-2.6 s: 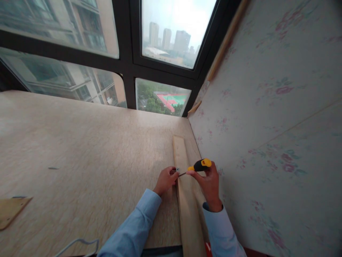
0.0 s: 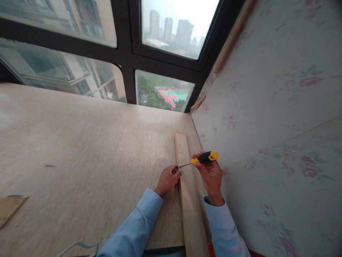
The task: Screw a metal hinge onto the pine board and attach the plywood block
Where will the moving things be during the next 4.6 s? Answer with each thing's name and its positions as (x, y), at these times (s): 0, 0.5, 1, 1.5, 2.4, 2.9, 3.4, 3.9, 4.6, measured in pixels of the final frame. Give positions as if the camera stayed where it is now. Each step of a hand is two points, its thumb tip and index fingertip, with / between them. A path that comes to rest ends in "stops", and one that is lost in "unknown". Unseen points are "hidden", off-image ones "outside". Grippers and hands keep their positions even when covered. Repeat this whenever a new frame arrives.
yellow and black screwdriver: (201, 159) (202, 159) (199, 164) (199, 168) (199, 157) (201, 156) (201, 157) (202, 157) (212, 155)
right hand: (195, 162)/(200, 155) (196, 161)/(202, 154) (195, 166)/(197, 156) (194, 170)/(196, 158) (198, 162)/(202, 146) (196, 160)/(204, 146) (195, 159)/(205, 146) (194, 159)/(202, 154) (208, 156)/(216, 153)

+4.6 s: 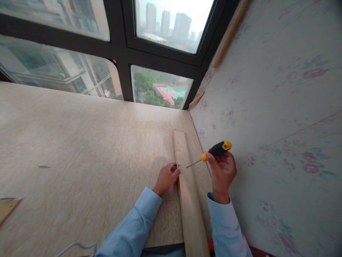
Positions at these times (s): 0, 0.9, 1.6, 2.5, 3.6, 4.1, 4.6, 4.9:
yellow and black screwdriver: (212, 153) (200, 165) stops
small plywood block: (7, 210) (7, 210) (7, 210) (7, 210) (7, 210) (7, 210) (17, 202) (16, 204)
left hand: (180, 169)/(181, 168) (181, 169)/(183, 168) (180, 170)/(179, 165) (177, 174)/(175, 161) (172, 171)/(170, 162) (12, 196)/(16, 188) (9, 223)/outside (3, 221)/outside
right hand: (208, 154)/(216, 151) (198, 166)/(198, 163) (179, 184)/(184, 166) (179, 176)/(181, 162) (176, 172)/(175, 165) unknown

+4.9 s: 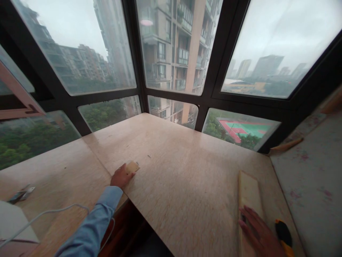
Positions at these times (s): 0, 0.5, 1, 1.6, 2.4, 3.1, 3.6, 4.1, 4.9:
small plywood block: (131, 168) (130, 163) (164, 167) (208, 187) (217, 200) (222, 209) (222, 208) (222, 210) (224, 211)
left hand: (133, 172)/(128, 168) (133, 167)/(123, 159) (168, 174)/(158, 159) (215, 191)/(212, 187) (228, 205)/(218, 195) (235, 213)/(230, 204) (237, 210)/(234, 204) (240, 213)/(233, 205) (241, 211)/(235, 206)
right hand: (244, 223)/(237, 211) (243, 223)/(239, 212) (242, 224)/(238, 211) (242, 220)/(238, 207) (238, 220)/(238, 207) (236, 220)/(235, 205) (235, 221)/(235, 205) (235, 221)/(235, 206) (259, 217)/(258, 208)

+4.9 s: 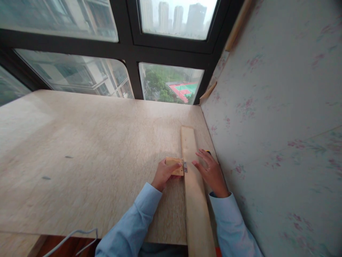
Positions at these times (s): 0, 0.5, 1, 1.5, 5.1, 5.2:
small metal screw: (68, 157) (68, 157) (68, 157) (68, 157) (163, 154) (183, 153)
right hand: (193, 162)/(194, 154) (185, 167)/(184, 159) (184, 168)/(181, 161) (184, 170)/(180, 162) (161, 154)/(163, 151) (181, 151)/(183, 148)

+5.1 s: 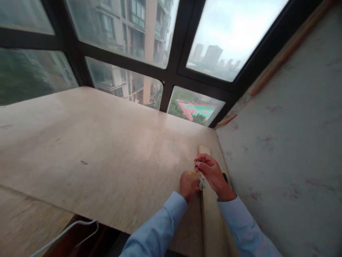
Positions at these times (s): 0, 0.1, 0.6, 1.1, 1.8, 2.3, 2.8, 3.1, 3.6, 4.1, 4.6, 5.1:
yellow and black screwdriver: (226, 178) (226, 178) (226, 178) (226, 178) (226, 178) (226, 178) (226, 178) (226, 178) (226, 184) (245, 175) (243, 180) (238, 176)
small metal screw: (196, 165) (212, 168) (215, 174) (208, 175) hidden hidden hidden hidden hidden hidden hidden hidden
right hand: (196, 164)/(196, 162) (211, 166)/(211, 164) (210, 176)/(207, 173) (206, 177)/(200, 173) (206, 178)/(200, 174) (204, 177)/(201, 178) (205, 177)/(201, 178) (204, 176)/(204, 179) (220, 181)/(226, 176) (245, 177)/(244, 171) (238, 181)/(242, 175) (234, 179)/(237, 173)

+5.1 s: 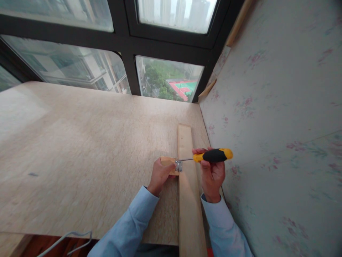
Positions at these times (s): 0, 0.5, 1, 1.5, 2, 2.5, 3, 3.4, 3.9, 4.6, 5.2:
yellow and black screwdriver: (209, 156) (210, 156) (210, 154) (198, 148) (195, 151) (198, 148) (201, 153) (203, 150) (203, 150) (203, 153) (201, 151)
right hand: (204, 159)/(207, 152) (205, 160)/(209, 151) (202, 157)/(208, 154) (195, 154)/(197, 140) (188, 156)/(188, 141) (193, 151)/(197, 136) (190, 155)/(202, 135) (189, 153)/(207, 139) (191, 154)/(204, 142) (198, 157)/(209, 136) (196, 159)/(205, 136)

